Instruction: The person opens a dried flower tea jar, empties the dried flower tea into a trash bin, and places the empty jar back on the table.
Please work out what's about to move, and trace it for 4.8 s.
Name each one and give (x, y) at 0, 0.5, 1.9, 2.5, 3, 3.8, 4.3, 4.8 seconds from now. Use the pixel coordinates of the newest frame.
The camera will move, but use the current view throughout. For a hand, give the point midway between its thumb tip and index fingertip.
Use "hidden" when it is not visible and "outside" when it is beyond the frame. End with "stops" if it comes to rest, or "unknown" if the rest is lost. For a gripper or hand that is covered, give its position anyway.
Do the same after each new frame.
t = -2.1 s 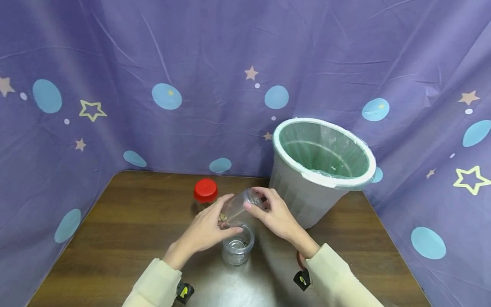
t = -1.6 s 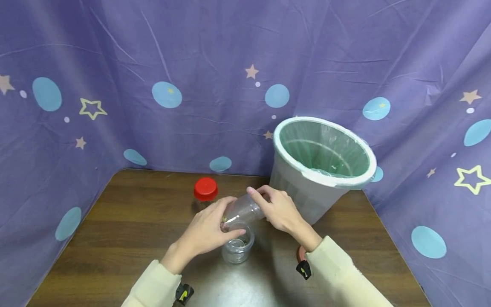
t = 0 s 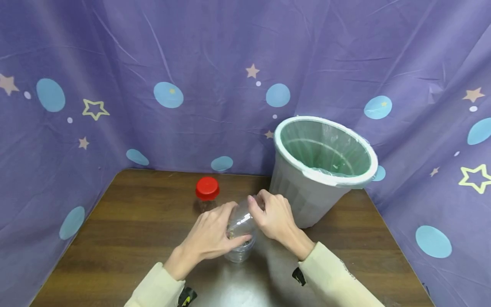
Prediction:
clear plastic jar of dried flower tea: (242, 220) (243, 223) (243, 213) (241, 210) (246, 210) (245, 213) (243, 212) (247, 213)
right hand: (248, 204) (251, 207) (250, 198) (246, 201) (253, 185) (249, 201) (248, 202) (252, 193)

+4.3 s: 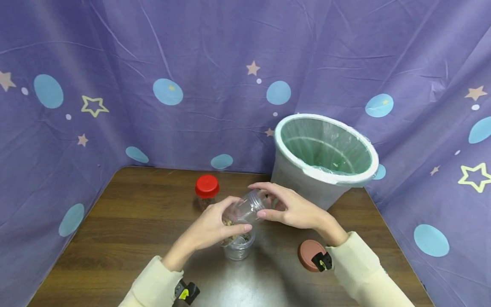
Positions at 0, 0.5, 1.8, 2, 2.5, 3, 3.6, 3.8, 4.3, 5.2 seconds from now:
small clear round jar lid: (264, 200) (267, 202) (265, 202) (265, 198) (268, 207) (267, 204) (269, 207) (269, 211) (265, 206) (261, 197)
right hand: (248, 200) (252, 192) (252, 194) (256, 190) (255, 197) (249, 201) (258, 194) (259, 203) (251, 202) (253, 194)

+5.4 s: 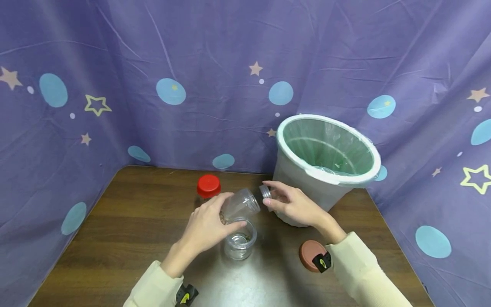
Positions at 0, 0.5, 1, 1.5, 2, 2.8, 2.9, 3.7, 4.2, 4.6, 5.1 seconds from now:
small clear round jar lid: (266, 195) (266, 203) (266, 209) (265, 212) (267, 219) (278, 232) (278, 234) (276, 242) stops
right hand: (258, 192) (257, 200) (257, 205) (256, 209) (259, 215) (270, 232) (270, 233) (271, 242) (272, 244) stops

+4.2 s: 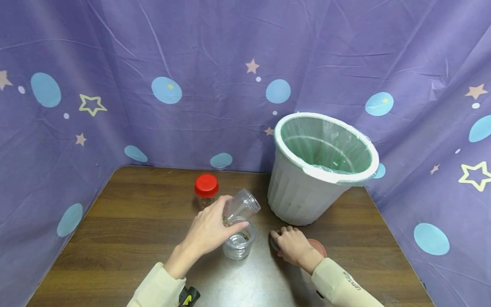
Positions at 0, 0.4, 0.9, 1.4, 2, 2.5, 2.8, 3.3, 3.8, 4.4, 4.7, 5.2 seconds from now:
clear plastic jar of dried flower tea: (240, 209) (241, 208) (241, 208) (240, 208) (238, 205) (238, 202) (237, 201) (230, 195) (225, 188) (226, 176) (227, 170) (229, 170)
left hand: (234, 211) (234, 210) (235, 210) (236, 210) (233, 208) (234, 205) (232, 203) (225, 197) (220, 189) (220, 179) (221, 172) (223, 172)
right hand: (271, 244) (273, 246) (270, 246) (270, 243) (269, 229) (267, 216) (266, 218) (267, 213) (279, 184) (316, 147) (335, 139) (360, 137)

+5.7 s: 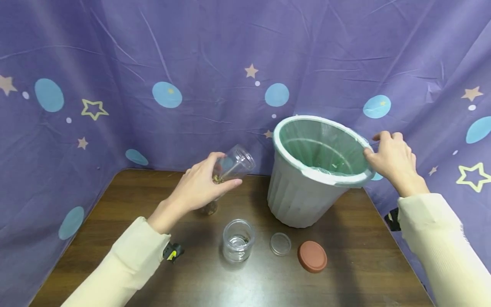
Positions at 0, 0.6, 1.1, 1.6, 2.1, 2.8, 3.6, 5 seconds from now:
clear plastic jar of dried flower tea: (233, 165) (239, 154) (248, 146) (255, 134) (271, 132) (278, 138) (280, 137) (288, 137)
left hand: (227, 169) (232, 157) (241, 148) (247, 139) (261, 133) (261, 133) (261, 132) (269, 127)
right hand: (366, 142) (369, 163) (363, 168) stops

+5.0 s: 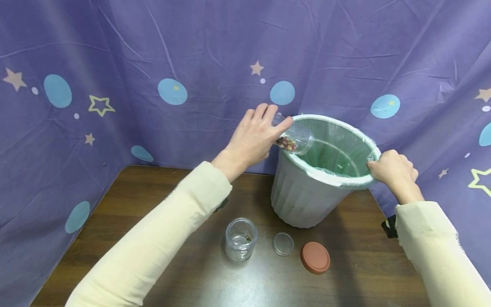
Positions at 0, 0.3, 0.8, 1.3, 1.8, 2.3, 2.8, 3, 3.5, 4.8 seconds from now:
left hand: (274, 126) (275, 127) (267, 129) (277, 126) (280, 127) (280, 128) (279, 130) (278, 134) (276, 134) (283, 114)

